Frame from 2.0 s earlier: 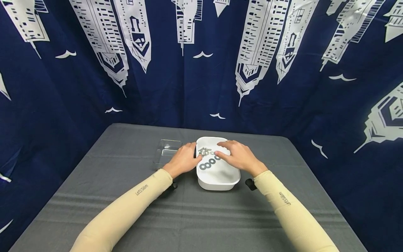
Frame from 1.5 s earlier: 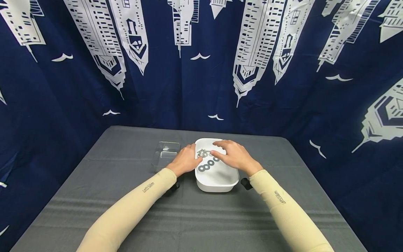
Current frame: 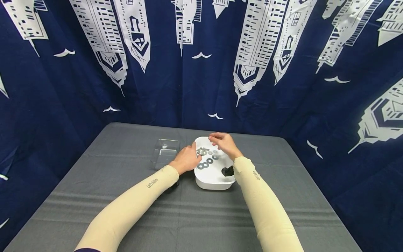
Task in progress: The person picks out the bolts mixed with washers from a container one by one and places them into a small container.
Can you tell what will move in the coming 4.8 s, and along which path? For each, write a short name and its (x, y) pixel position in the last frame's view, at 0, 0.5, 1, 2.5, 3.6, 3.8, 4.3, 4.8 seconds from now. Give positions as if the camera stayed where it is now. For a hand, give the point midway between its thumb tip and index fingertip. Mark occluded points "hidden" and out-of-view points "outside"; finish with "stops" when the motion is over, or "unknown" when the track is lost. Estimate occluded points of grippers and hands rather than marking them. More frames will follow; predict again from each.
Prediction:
right hand: (213, 137) (211, 139) (212, 143) (213, 151) stops

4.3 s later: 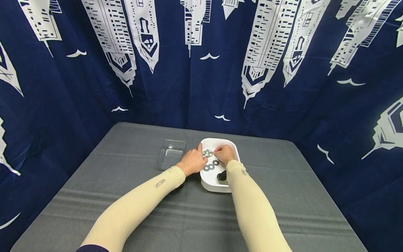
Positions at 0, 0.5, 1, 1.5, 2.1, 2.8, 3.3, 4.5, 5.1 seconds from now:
long silver bolt: hidden hidden (212, 152) (212, 148) (212, 145) (217, 142) (218, 139) (210, 135) (206, 134)
left hand: (207, 151) (208, 151) (208, 152) (207, 151) (207, 151) (207, 153) (207, 151) (189, 143) (177, 144)
right hand: (220, 155) (220, 154) (220, 154) (219, 150) (220, 146) (225, 143) (226, 140) (219, 136) (214, 136)

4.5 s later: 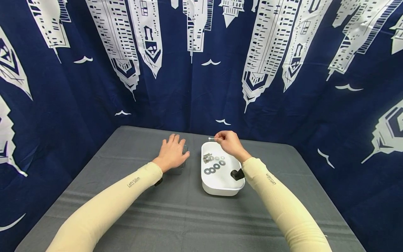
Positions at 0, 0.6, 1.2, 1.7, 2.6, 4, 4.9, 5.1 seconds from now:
long silver bolt: (212, 138) (207, 137) (198, 137) (191, 137) (183, 138) (172, 144) (169, 148) (173, 156)
left hand: (191, 146) (179, 147) (173, 147) (169, 148) (172, 150) stops
right hand: (220, 140) (215, 139) (208, 138) (201, 139) (194, 139) (183, 144) (178, 145) (178, 145)

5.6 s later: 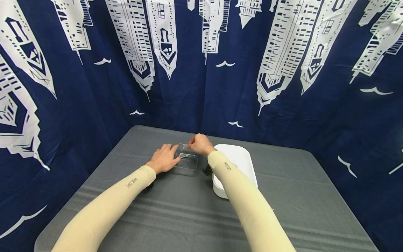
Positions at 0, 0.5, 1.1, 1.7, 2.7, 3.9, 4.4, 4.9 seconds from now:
right hand: (192, 147) (198, 146) (208, 145) (216, 146) (226, 148) (233, 153) stops

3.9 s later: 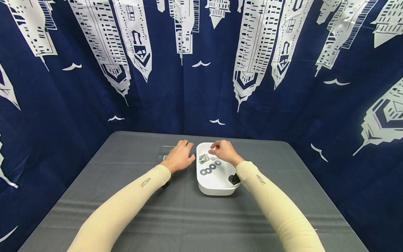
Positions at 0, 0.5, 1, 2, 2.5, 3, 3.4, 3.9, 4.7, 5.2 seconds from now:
right hand: (215, 150) (215, 151) (215, 152) (212, 156) (212, 158) (211, 160) (210, 160) (211, 160) (213, 159) (214, 159)

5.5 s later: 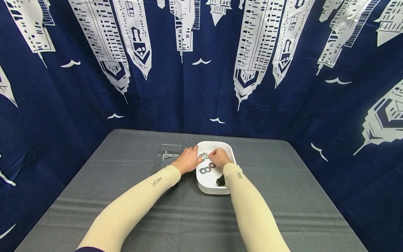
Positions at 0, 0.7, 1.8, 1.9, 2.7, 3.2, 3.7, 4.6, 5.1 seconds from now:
small thin silver bolt: (207, 156) (208, 156) (207, 150) (207, 149) (208, 145) (206, 142) (202, 141) (194, 139) (188, 140)
left hand: (203, 152) (203, 152) (204, 153) (203, 153) (204, 152) (201, 149) (193, 146) (177, 145) (171, 146)
right hand: (214, 158) (215, 157) (215, 150) (215, 149) (216, 145) (214, 143) (210, 141) (201, 140) (196, 140)

